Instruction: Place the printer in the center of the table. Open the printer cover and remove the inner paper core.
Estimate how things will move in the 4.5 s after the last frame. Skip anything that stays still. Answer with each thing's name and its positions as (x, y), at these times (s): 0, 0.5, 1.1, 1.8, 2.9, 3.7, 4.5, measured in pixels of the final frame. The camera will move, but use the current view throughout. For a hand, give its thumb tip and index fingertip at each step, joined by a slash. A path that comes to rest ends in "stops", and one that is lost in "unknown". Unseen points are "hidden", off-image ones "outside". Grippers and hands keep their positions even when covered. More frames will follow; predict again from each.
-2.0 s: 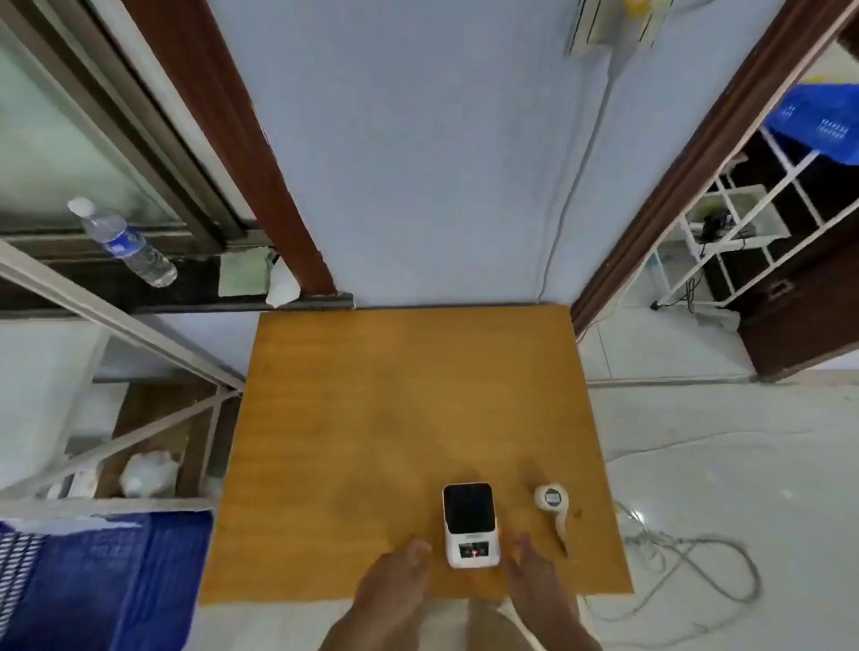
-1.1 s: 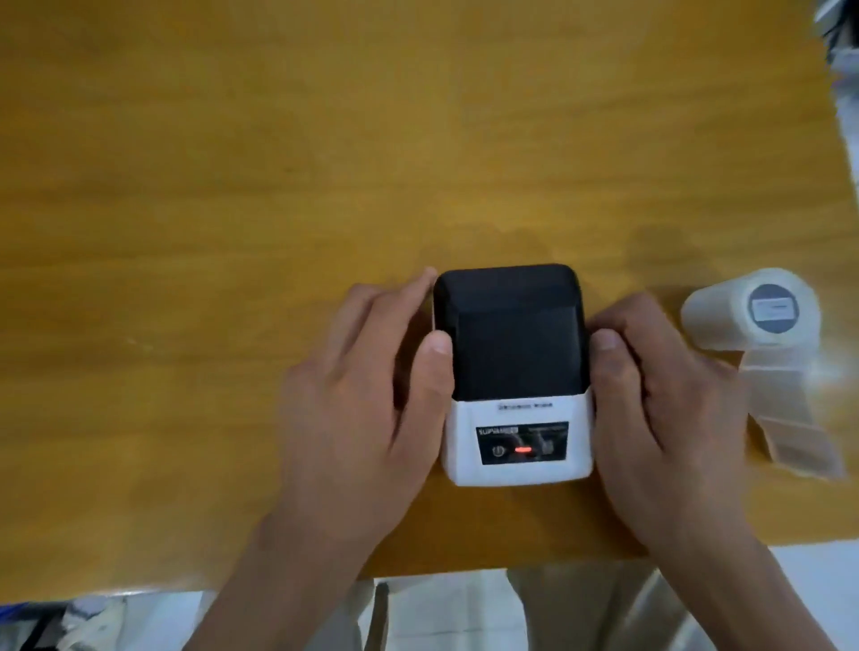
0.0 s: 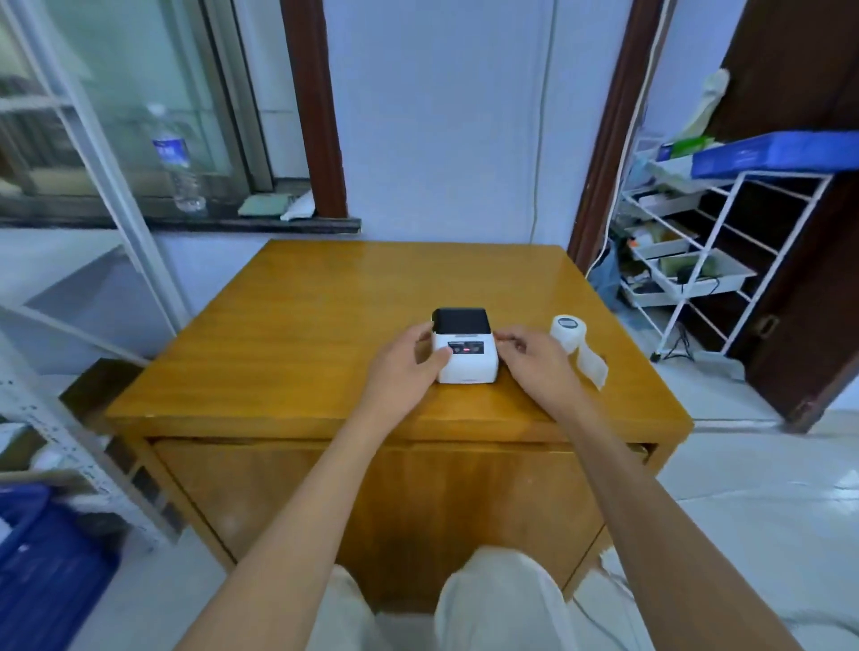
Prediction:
right hand: (503, 341)/(491, 331) (502, 341)/(497, 346) (501, 342)/(497, 355) (498, 345)/(495, 334) (502, 345)/(487, 349) (489, 324)/(501, 364) (491, 294)/(507, 361)

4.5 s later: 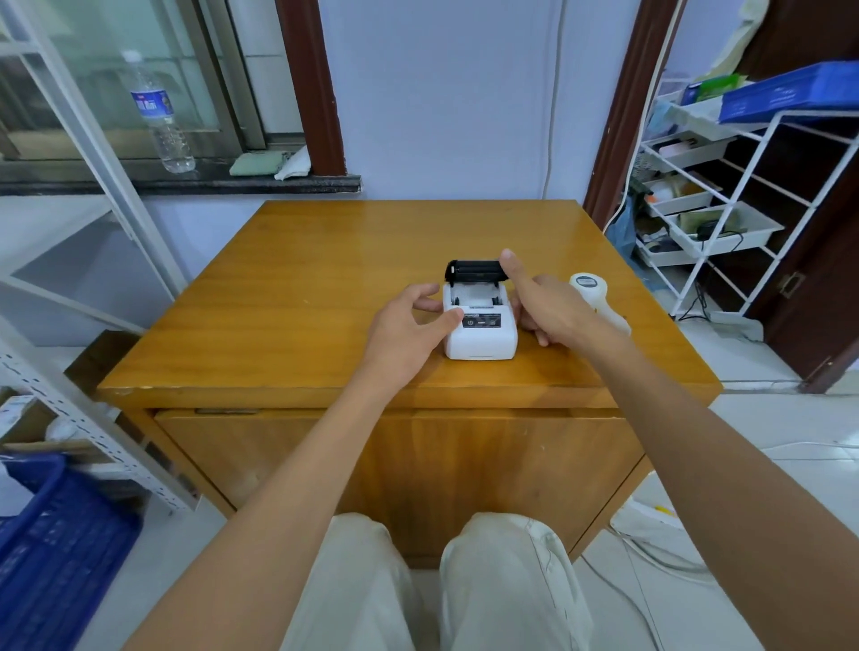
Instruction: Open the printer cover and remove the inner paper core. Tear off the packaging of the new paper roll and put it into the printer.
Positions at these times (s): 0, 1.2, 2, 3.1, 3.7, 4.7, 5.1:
white label paper roll: (588, 290) (588, 290) (588, 290) (588, 290) (588, 290) (559, 335) (487, 301)
small white paper core tube: (475, 297) (475, 297) (467, 297) (522, 298) stops
left hand: (459, 306)/(435, 283) (460, 302)/(458, 280) (458, 306)/(452, 307) (457, 306)/(465, 297) (459, 306)/(466, 299) (460, 306)/(467, 296) (443, 288)/(454, 298)
right hand: (503, 251)/(521, 324) (506, 252)/(516, 323) (476, 303)/(471, 298) (525, 301)/(546, 301) (539, 301)/(549, 255) (544, 353)/(544, 321) (484, 316)/(473, 283)

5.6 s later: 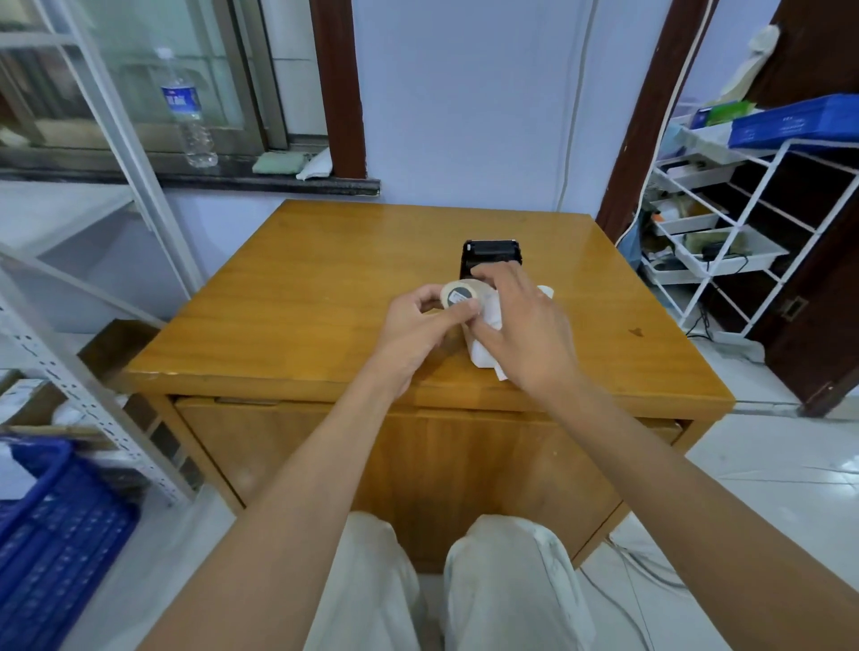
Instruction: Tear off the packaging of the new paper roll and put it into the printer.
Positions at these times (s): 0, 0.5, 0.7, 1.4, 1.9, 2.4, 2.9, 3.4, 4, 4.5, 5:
white label paper roll: (466, 298) (440, 283) (433, 281) (451, 293) (472, 372) (457, 387) (483, 401) (493, 449) (495, 467) (479, 411) (516, 300)
left hand: (473, 304)/(467, 299) (442, 275)/(453, 295) (435, 273)/(448, 290) (462, 292)/(468, 300) (464, 376)/(473, 322) (447, 378)/(459, 364) (481, 405)/(500, 405) (506, 435)/(524, 435) (504, 441)/(530, 422) (466, 380)/(492, 390) (477, 275)/(476, 281)
right hand: (470, 308)/(473, 277) (491, 317)/(486, 323) (460, 325)/(449, 326) (449, 306)/(453, 281) (470, 401)/(461, 360) (438, 413)/(446, 369) (463, 421)/(471, 383) (482, 491)/(467, 459) (486, 503)/(468, 463) (477, 483)/(473, 384) (522, 317)/(520, 289)

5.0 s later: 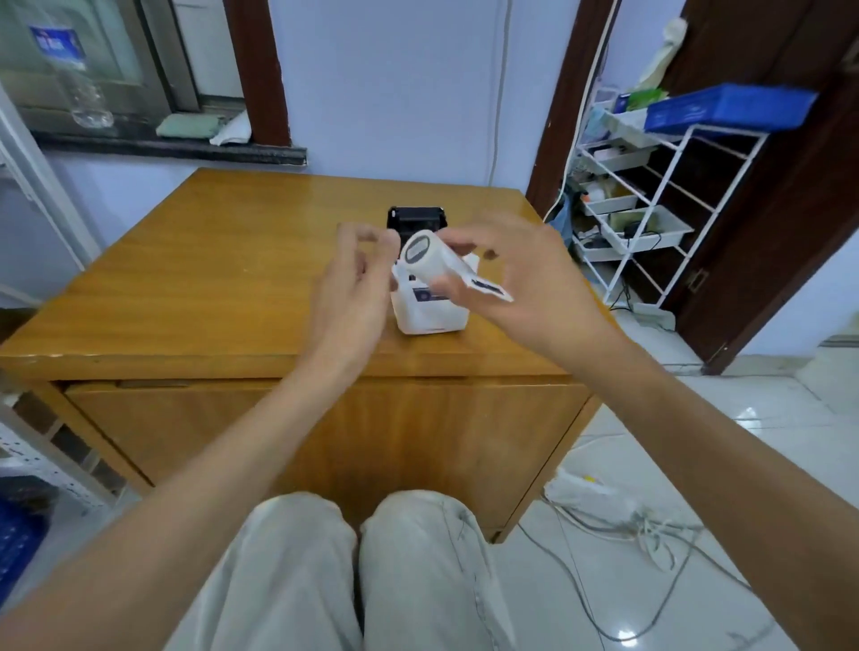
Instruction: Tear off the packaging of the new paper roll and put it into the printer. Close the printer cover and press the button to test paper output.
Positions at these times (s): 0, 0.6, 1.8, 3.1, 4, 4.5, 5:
white label paper roll: (429, 258) (430, 256) (423, 269) (420, 274) hidden hidden hidden
left hand: (392, 234)/(394, 242) (403, 275)/(412, 279) (411, 280)/(391, 255) (421, 287)/(392, 245) (419, 289)/(380, 241) (418, 287)/(384, 243) (416, 276)/(392, 252)
right hand: (435, 275)/(435, 248) (433, 266)/(430, 256) (425, 276)/(410, 266) (435, 295)/(431, 289) (423, 268)/(415, 252) (420, 266)/(410, 242) (416, 272)/(416, 265)

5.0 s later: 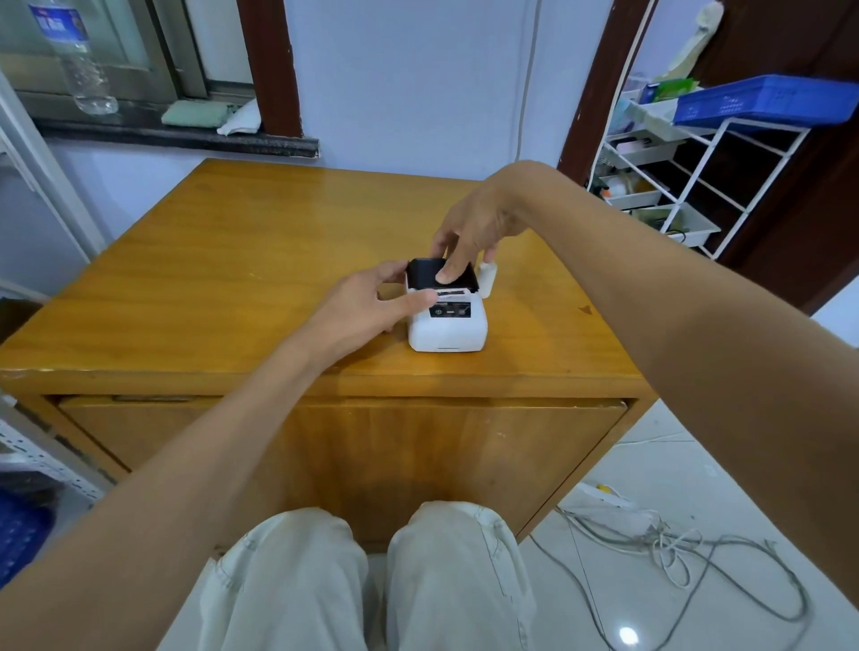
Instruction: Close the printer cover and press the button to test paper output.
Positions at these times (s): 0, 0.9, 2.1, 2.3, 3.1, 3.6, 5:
right hand: (436, 282)/(435, 272) (436, 280)/(424, 257) (468, 299)/(474, 270) stops

